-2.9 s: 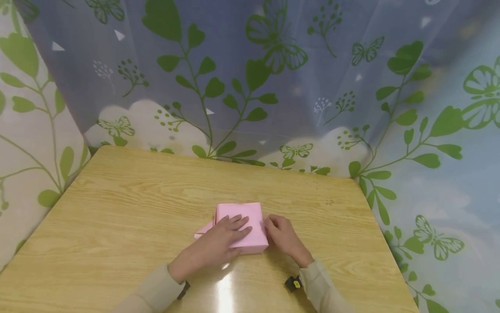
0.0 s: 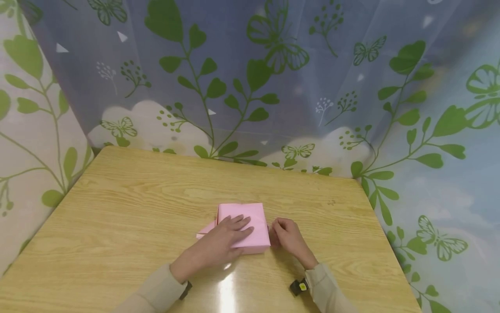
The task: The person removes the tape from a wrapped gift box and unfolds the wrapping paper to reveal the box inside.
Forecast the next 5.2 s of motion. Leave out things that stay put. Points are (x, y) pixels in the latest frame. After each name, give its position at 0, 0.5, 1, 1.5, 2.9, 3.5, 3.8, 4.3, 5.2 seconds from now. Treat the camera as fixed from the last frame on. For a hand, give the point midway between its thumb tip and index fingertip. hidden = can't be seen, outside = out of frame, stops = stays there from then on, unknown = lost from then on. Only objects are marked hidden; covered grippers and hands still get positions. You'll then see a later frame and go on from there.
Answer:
right hand: (273, 224) (270, 223) (263, 224) (265, 223) (267, 226) (267, 225) (265, 225) (266, 226) (267, 230)

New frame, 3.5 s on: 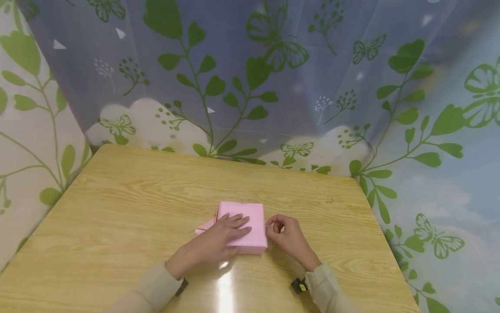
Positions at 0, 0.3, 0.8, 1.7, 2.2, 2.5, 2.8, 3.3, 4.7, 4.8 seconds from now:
left hand: (247, 235) (247, 235) (247, 235) (246, 235) (246, 235) (246, 235) (246, 235) (247, 235) (227, 203) (228, 204)
right hand: (266, 224) (264, 224) (265, 225) (266, 229) (264, 227) (264, 226) (264, 228) (272, 226) (249, 203) (249, 202)

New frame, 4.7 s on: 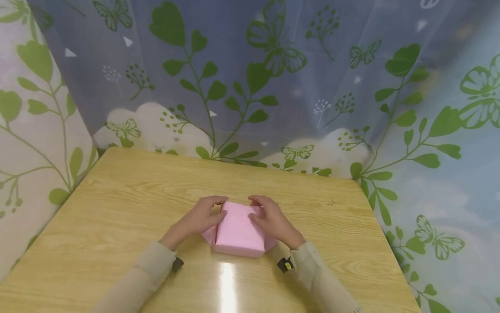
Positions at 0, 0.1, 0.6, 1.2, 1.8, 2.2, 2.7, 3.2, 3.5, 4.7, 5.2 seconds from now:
left hand: (229, 203) (229, 204) (232, 208) (233, 209) (234, 209) (240, 209) (243, 207) (243, 207) (244, 209) (244, 238) (239, 236)
right hand: (249, 204) (250, 203) (244, 207) (244, 205) (245, 206) (246, 205) (246, 205) (246, 206) (248, 207) (253, 214) (253, 214)

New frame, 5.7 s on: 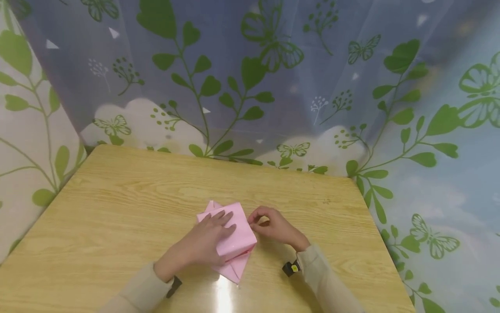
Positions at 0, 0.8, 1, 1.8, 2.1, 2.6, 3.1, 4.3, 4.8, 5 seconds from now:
left hand: (233, 237) (233, 227) (237, 224) stops

